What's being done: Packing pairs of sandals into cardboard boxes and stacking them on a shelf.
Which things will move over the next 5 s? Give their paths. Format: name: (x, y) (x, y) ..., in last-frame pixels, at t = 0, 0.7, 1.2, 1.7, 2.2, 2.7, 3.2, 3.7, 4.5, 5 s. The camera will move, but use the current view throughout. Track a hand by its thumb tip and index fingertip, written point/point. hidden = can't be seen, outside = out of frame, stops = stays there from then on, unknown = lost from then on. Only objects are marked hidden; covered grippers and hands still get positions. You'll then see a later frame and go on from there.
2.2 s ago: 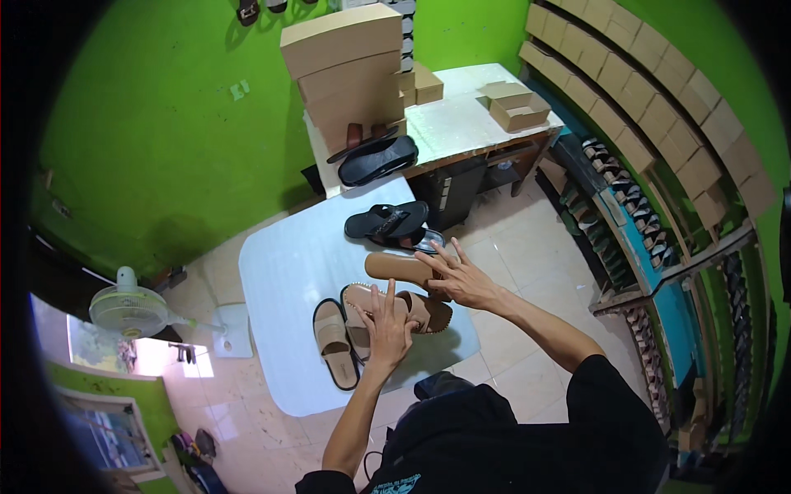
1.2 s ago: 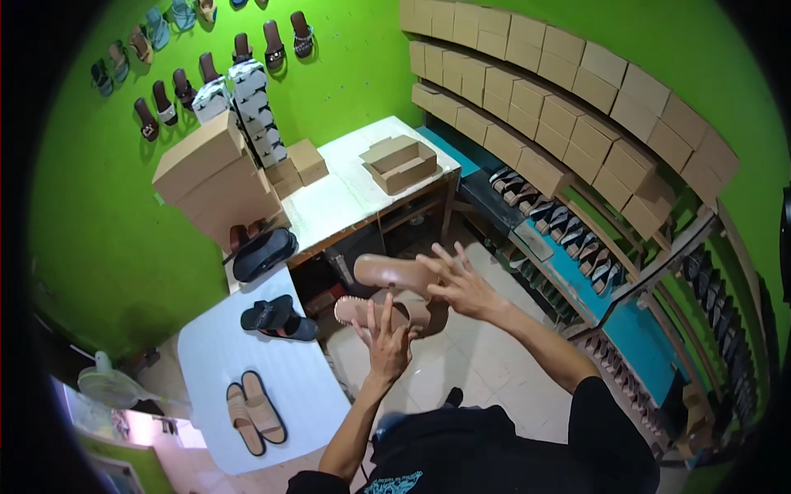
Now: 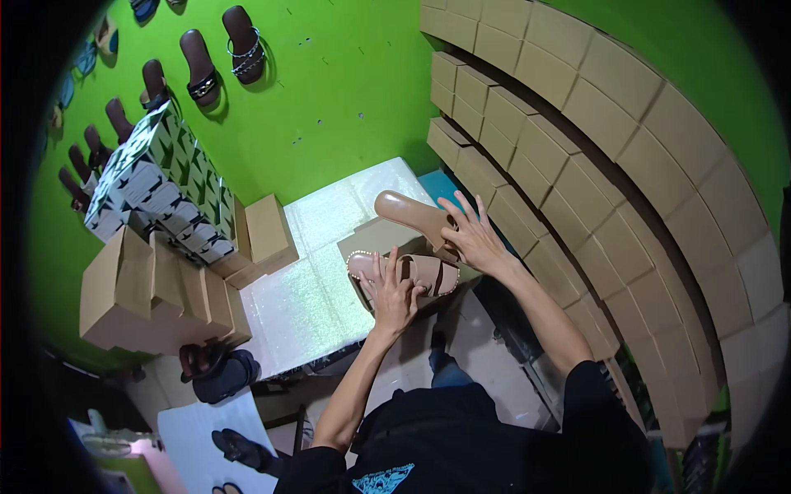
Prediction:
tan sandal with buckle: (423, 220) (404, 191) (402, 210) (396, 249) (391, 234) (392, 237) (396, 255) (402, 276) stops
small cardboard shoebox: (402, 257) (402, 257) (402, 257) (402, 257) (402, 257) (402, 257) (402, 257) (402, 257) (402, 257) (396, 272)
left hand: (417, 291)/(414, 289) (415, 278)/(408, 284) (420, 287)/(414, 289) (366, 275)/(358, 259) (406, 267)/(391, 252) (406, 272)/(374, 250) (388, 292)/(365, 258) (392, 304)/(378, 268) (374, 307)/(352, 294) (374, 301)/(349, 292)
right hand: (453, 242)/(454, 237) (430, 207)/(432, 200) (425, 222)/(427, 217) (421, 253)/(420, 249) (406, 253)/(410, 247) (379, 250)/(390, 249) (415, 251)/(400, 231) (425, 279)/(417, 262) (437, 276)/(441, 253) (428, 273)/(432, 248)

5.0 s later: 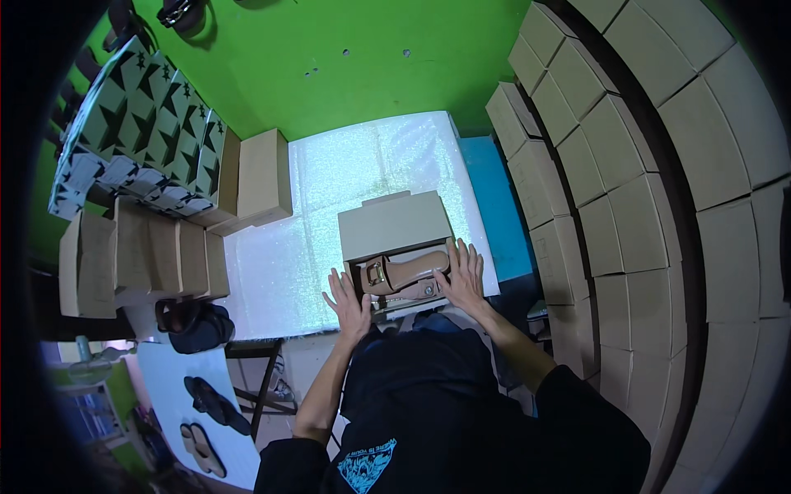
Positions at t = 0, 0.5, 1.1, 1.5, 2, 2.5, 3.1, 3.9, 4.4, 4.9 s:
small cardboard shoebox: (400, 266) (402, 255) (402, 248) (393, 283) (403, 277) (404, 274) (416, 368) outside outside outside
right hand: (438, 272)/(452, 243) (436, 269)/(454, 240) (392, 188)/(403, 197) (417, 279)/(421, 268) (422, 304)/(422, 287) (425, 303)/(424, 273) (424, 378)/(435, 358) outside outside outside

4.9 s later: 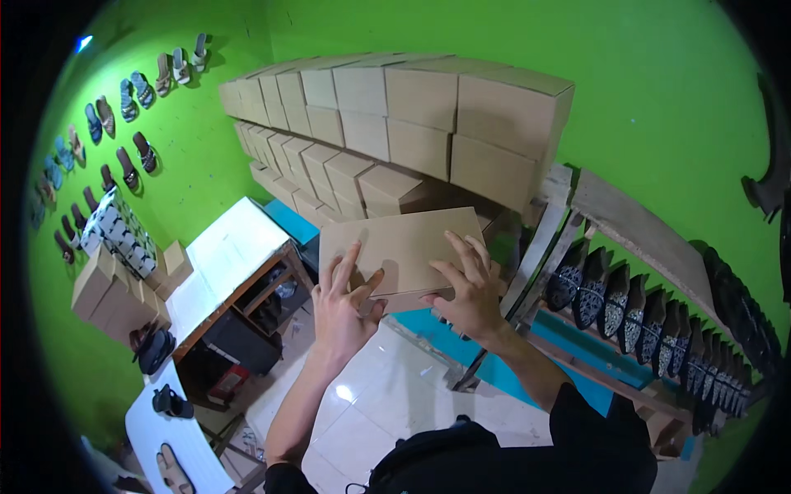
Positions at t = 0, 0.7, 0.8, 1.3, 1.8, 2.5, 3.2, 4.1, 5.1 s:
small cardboard shoebox: (403, 256) (441, 220) (442, 220) (439, 224) (441, 218) (449, 228) (449, 228) hidden hidden
left hand: (377, 307)/(381, 279) (421, 264)/(406, 231) (427, 258)/(411, 229) (430, 274)/(419, 240) (443, 255)/(432, 224) (378, 345)/(345, 315) (250, 390)/(217, 374) (179, 317)/(162, 304) (100, 319)/(80, 293)
right hand: (429, 300)/(433, 267) (434, 280)/(435, 240) (419, 296)/(432, 249) (438, 268)/(443, 243) (450, 253)/(458, 225) (406, 317)/(405, 284) (277, 343)/(275, 316) (184, 297)/(181, 279) (126, 267)/(109, 243)

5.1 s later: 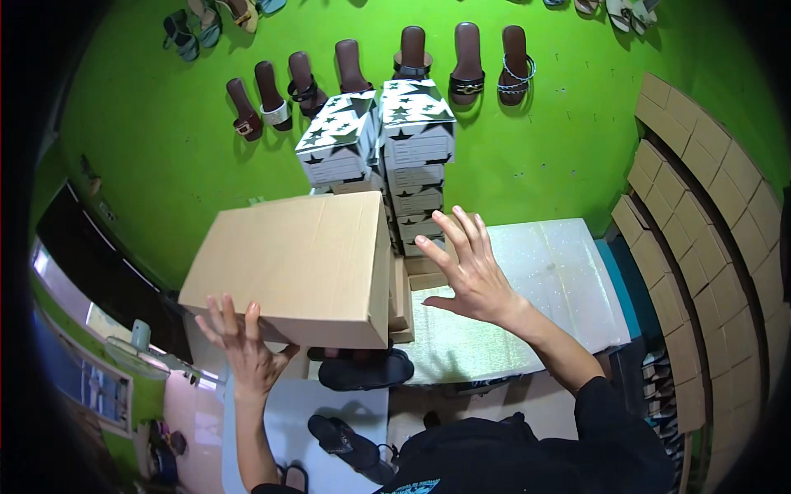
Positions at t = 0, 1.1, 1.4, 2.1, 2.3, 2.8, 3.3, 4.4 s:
large cardboard shoebox: (294, 269) (579, 275) (559, 293) (544, 306) (546, 304) (550, 303) (567, 307) (550, 312)
left hand: (290, 342)/(252, 304) (568, 318)/(563, 274) (533, 340)/(532, 308) (552, 363)/(547, 330) (554, 357)/(546, 324) (546, 328)/(539, 309) (530, 284)/(532, 277) (503, 330)/(494, 329)
right hand: (429, 299)/(421, 239) (570, 319)/(577, 283) (542, 335)/(546, 312) (572, 313)/(565, 302) (575, 309)/(568, 300) (572, 290)/(573, 288) (584, 274)/(585, 273) (596, 319)/(598, 318)

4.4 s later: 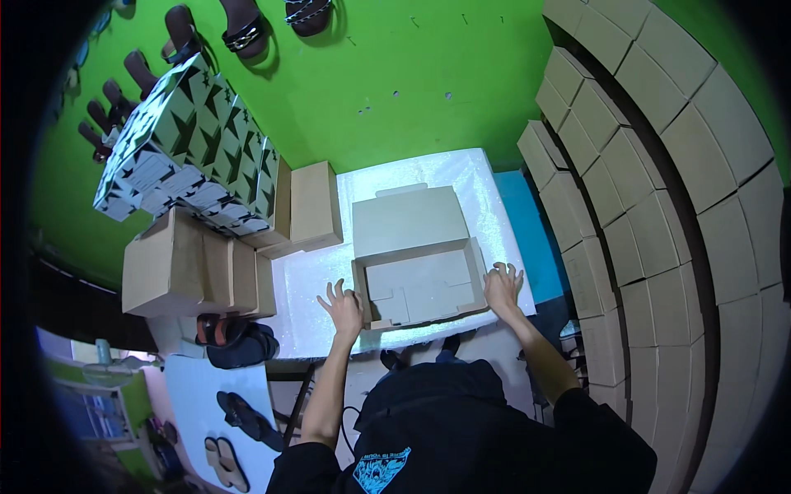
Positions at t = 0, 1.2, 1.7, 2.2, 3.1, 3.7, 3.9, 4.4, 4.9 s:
large cardboard shoebox: (418, 274) (417, 278) (441, 286) stops
beige slide with black sole: (231, 463) (231, 463) (231, 463) (231, 463) (231, 463) (231, 463) (231, 463) (237, 465) (249, 470)
left hand: (359, 299)/(351, 298) (389, 334)/(353, 302) (421, 346)/(386, 315) (418, 358)/(383, 326) (385, 488)/(358, 464) outside outside/(236, 484) (229, 465)/(216, 442) (230, 463)/(220, 442)
right hand: (486, 280)/(490, 277) (462, 318)/(487, 280) (493, 327)/(514, 289) (493, 330)/(513, 296) (414, 480)/(425, 463) outside outside/(273, 485) (236, 460)/(230, 453) (252, 465)/(252, 460)

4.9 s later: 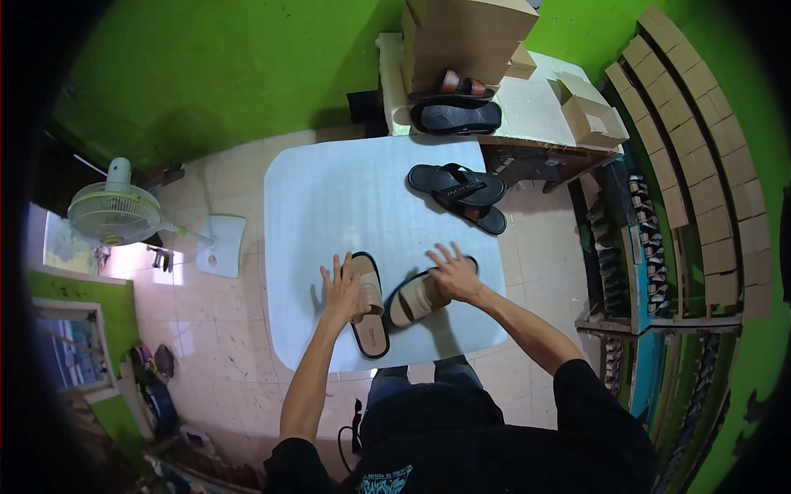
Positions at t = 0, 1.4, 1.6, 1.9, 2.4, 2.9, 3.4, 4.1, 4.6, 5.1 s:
beige slide with black sole: (366, 305) (574, 300) (631, 297) (656, 268) (670, 177) (638, 107) (598, 116) (627, 89) stops
beige slide with black sole: (429, 293) (590, 293) (635, 293) (655, 275) (672, 193) (662, 129) (648, 113) (611, 108) (599, 128) (602, 128)
left hand: (366, 310)/(357, 273) (545, 319)/(554, 283) (604, 305)/(618, 271) (629, 278)/(646, 250) (643, 187)/(659, 167) (612, 99)/(626, 106) (585, 128)/(591, 127) (581, 88)/(586, 73) (579, 119)/(569, 107) (582, 128)/(570, 113)
right hand: (437, 280)/(435, 274) (585, 304)/(598, 275) (624, 300)/(639, 277) (645, 282)/(659, 261) (667, 202)/(675, 185) (658, 136)/(664, 122) (647, 122)/(649, 108) (610, 112)/(604, 104) (604, 126)/(600, 116) (608, 136)/(610, 127)

